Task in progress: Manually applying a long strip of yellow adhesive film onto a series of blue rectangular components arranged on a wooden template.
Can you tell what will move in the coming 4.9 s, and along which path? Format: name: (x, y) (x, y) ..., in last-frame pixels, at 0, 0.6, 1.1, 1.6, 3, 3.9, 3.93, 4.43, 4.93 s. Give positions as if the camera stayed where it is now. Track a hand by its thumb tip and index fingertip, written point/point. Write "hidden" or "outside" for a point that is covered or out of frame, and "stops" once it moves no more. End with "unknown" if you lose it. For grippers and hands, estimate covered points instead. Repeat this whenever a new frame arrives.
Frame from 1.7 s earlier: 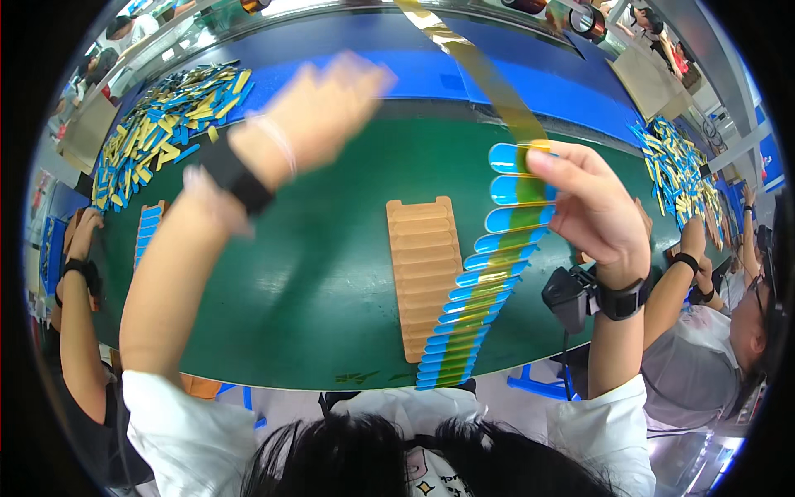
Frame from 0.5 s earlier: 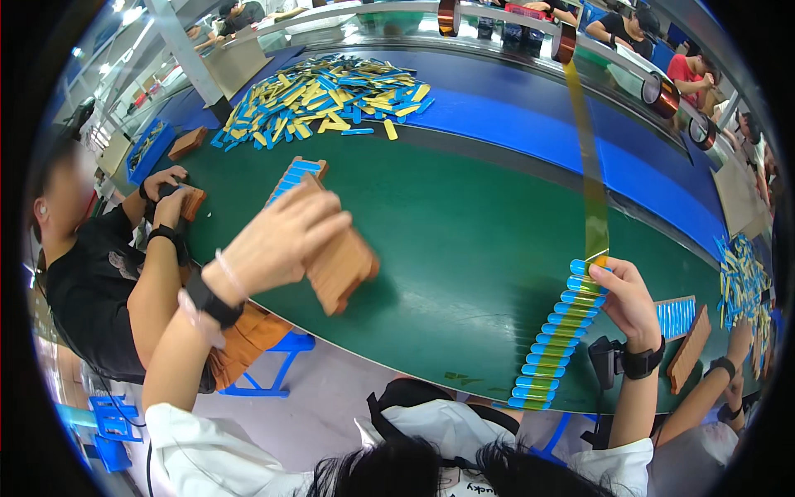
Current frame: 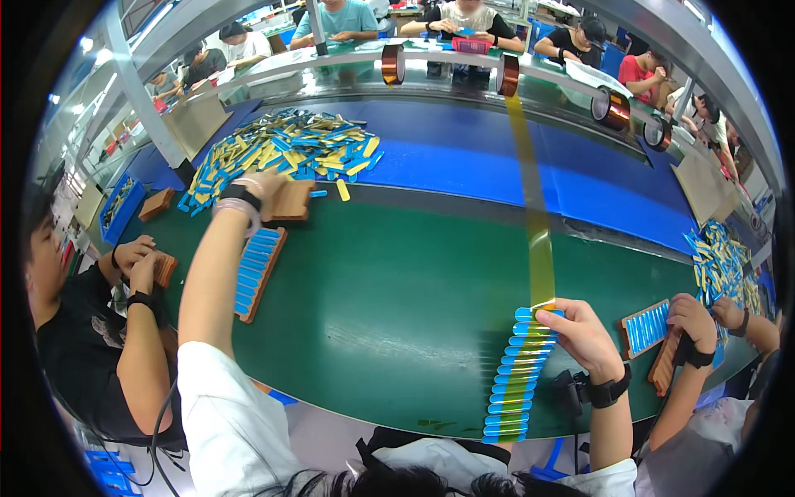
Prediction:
yellow adhesive film strip with blue components: (528, 348) (522, 348) (526, 344) (530, 349) (492, 403) (501, 391) stops
grooved wooden template: (281, 201) (218, 257) stops
grooved wooden template: (256, 272) (256, 272) (261, 275) (400, 299) (472, 385) (507, 379) stops
left hand: (262, 221)/(280, 182) (230, 255)/(205, 243) (270, 269)/(247, 209) (415, 286)/(376, 219) (445, 454)/(436, 415) (463, 450)/(473, 407) (462, 449)/(472, 408) (463, 442)/(479, 448) (470, 445)/(479, 449)
right hand: (542, 313)/(528, 311) (535, 315)/(522, 313) (543, 304)/(525, 306) (551, 300)/(538, 312) (487, 457)/(488, 442) (512, 449)/(529, 444) stops

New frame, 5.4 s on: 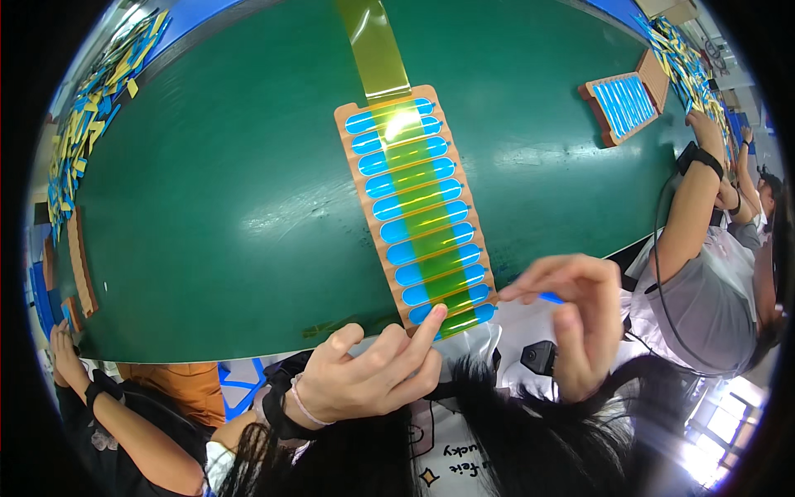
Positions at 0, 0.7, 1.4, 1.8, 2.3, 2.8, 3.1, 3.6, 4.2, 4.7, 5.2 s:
yellow adhesive film strip with blue components: (425, 217) (415, 185) (401, 135) (424, 168) (407, 129) hidden hidden (110, 187) (143, 176) (151, 190) (255, 229)
grooved wooden template: (416, 209) (416, 209) (416, 209) (416, 209) (416, 209) (163, 194) (109, 197) (91, 201) stops
grooved wooden template: hidden (642, 129) (642, 129) (642, 129) (642, 129) (642, 129) (642, 129) (663, 137) (603, 159) (578, 166) (442, 103)
left hand: (412, 348)/(414, 355) outside outside outside unknown
right hand: (537, 302)/(554, 269) (430, 337)/(470, 259) (364, 226)/(428, 159) (342, 43)/(399, 11) (519, 180)/(535, 126) (267, 232)/(214, 163) (156, 214)/(139, 176) (622, 123)/(622, 87) (623, 244)/(657, 184) (592, 256)/(623, 176) (466, 216)/(508, 83)

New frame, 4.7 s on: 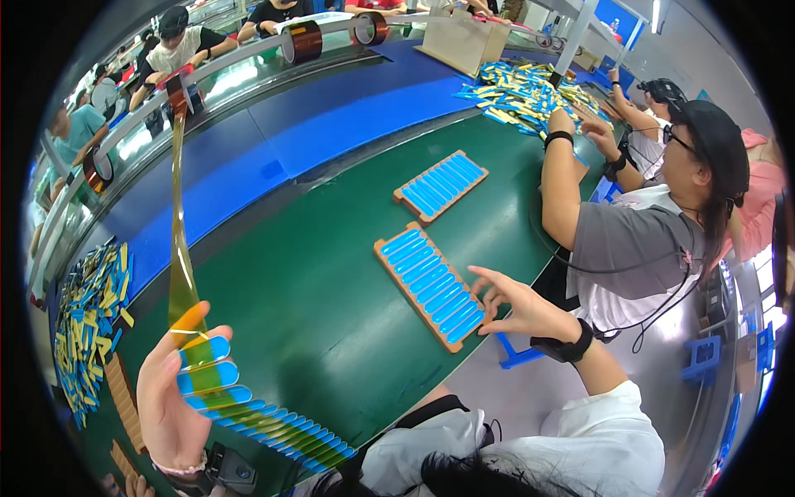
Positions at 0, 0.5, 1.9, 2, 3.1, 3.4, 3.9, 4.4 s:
yellow adhesive film strip with blue components: (221, 400) (261, 408) (364, 403) (366, 403) (357, 384) stops
grooved wooden template: (434, 287) (324, 309) (279, 333) (279, 333) (340, 389) stops
left hand: (169, 347)/(202, 305) (215, 361)/(247, 355) (324, 424)/(296, 418) (303, 408)/(268, 403) (382, 460)/(341, 432) (375, 459)/(340, 430) (380, 472)/(387, 469) (380, 469)/(381, 470)
right hand: (488, 331)/(475, 265) (376, 361)/(353, 276) (413, 459)/(405, 455) (414, 459)/(405, 455) (414, 435)/(426, 411) (411, 433)/(425, 408) (411, 435)/(427, 409) (421, 430)/(431, 406)

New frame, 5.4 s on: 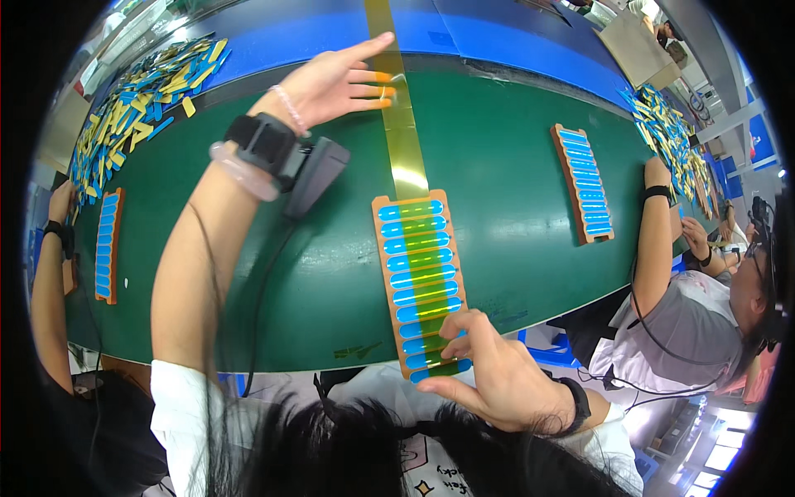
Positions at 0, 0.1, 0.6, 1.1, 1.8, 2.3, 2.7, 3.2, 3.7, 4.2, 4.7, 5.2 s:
yellow adhesive film strip with blue components: (422, 255) (424, 250) (419, 235) (425, 251) (276, 223) (339, 227) (356, 245) (366, 262) (369, 256) (421, 296) (462, 301) (434, 281)
grooved wooden template: (421, 283) (421, 283) (421, 283) (421, 283) (386, 242) (619, 121) (614, 140) stops
grooved wooden template: (583, 183) (583, 183) (583, 183) (583, 183) (583, 183) (583, 183) (583, 183) (576, 189) (418, 217) (414, 212) (414, 212) (433, 280)
left hand: (389, 40)/(385, 62) (399, 41)/(401, 55) (400, 53)/(399, 57) (401, 82)/(369, 68) (192, 15)/(256, 8) (276, 51)/(324, 53) (324, 136)/(356, 129) (339, 215)/(355, 209) (342, 216)/(353, 226) (404, 308)/(399, 304) (417, 312)/(380, 274) (413, 375)/(397, 333)
right hand: (421, 388)/(455, 331) (419, 389)/(455, 330) (389, 318)/(434, 263) (450, 164)/(478, 139) (393, 300)/(424, 183) (623, 147)/(604, 85) (616, 204)/(616, 149) (593, 245)/(630, 200) (456, 287)/(487, 220) (449, 293)/(441, 296) (481, 383)/(486, 378) (467, 369)/(476, 353)

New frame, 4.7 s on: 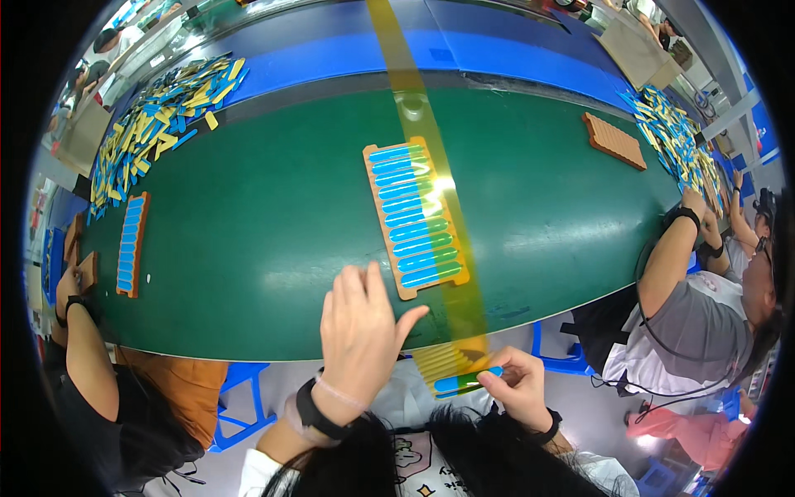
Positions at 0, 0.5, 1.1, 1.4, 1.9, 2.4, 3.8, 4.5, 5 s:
yellow adhesive film strip with blue components: (460, 298) (435, 281) (437, 279) (438, 276) (439, 273) (439, 259) (432, 277) (305, 227) (341, 230)
grooved wooden template: (415, 217) (431, 277) (435, 270) (435, 270) (435, 270) (435, 270) (435, 270) (402, 242) (471, 147)
left hand: (415, 308)/(381, 272) (413, 370)/(397, 327) (405, 363)/(403, 328) (412, 384)/(422, 381) (420, 382)/(423, 374) (425, 376)/(440, 362) (397, 70)/(406, 82) (193, 41)/(274, 37) (269, 123)/(313, 108)
right hand: (478, 378)/(483, 374) (465, 365)/(475, 350) (467, 357)/(493, 342) (467, 355)/(494, 341) (496, 337)/(518, 316) (442, 352)/(475, 313) (352, 185)/(393, 162) (394, 281)/(426, 192) (496, 180)/(450, 123)

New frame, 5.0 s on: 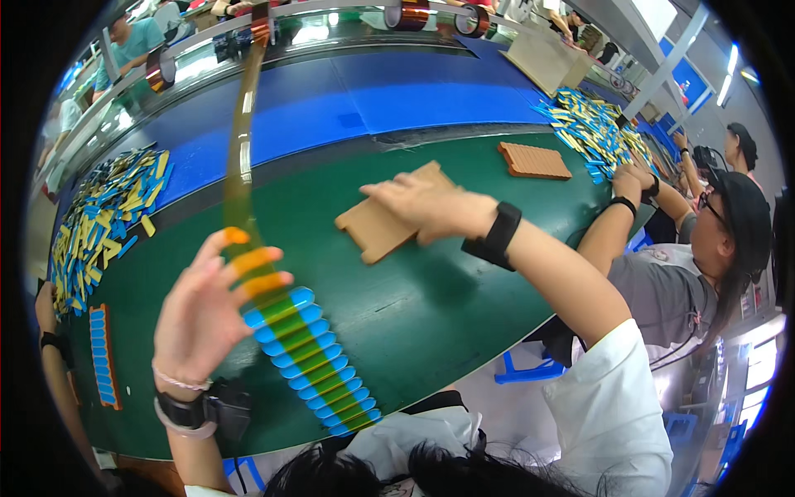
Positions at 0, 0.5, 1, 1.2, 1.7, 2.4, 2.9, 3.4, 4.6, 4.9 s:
yellow adhesive film strip with blue components: (298, 342) (328, 338) (345, 340) (353, 335) (377, 330) (382, 342) (384, 347) (379, 348) (373, 340) (365, 330)
grooved wooden template: (397, 211) (432, 159) stops
grooved wooden template: (103, 357) (103, 357) (109, 350) (113, 350) (224, 328) (275, 330) (362, 355) (370, 345) stops
left hand: (210, 260)/(244, 228) (280, 294)/(297, 266) (126, 385)/(80, 364) (132, 379)/(87, 359) (269, 356)/(187, 334) (305, 401)/(268, 372) (382, 439)/(352, 402) (379, 426)/(361, 398) (387, 436)/(393, 435) (269, 220)/(265, 212)
right hand: (427, 236)/(374, 192) (343, 260)/(340, 276) (336, 288)/(326, 298) (350, 285)/(342, 295) (367, 276)/(360, 287) (413, 428)/(410, 420) (429, 415)/(442, 394) (427, 408)/(448, 391) (390, 412)/(408, 377) (387, 422)/(406, 378)

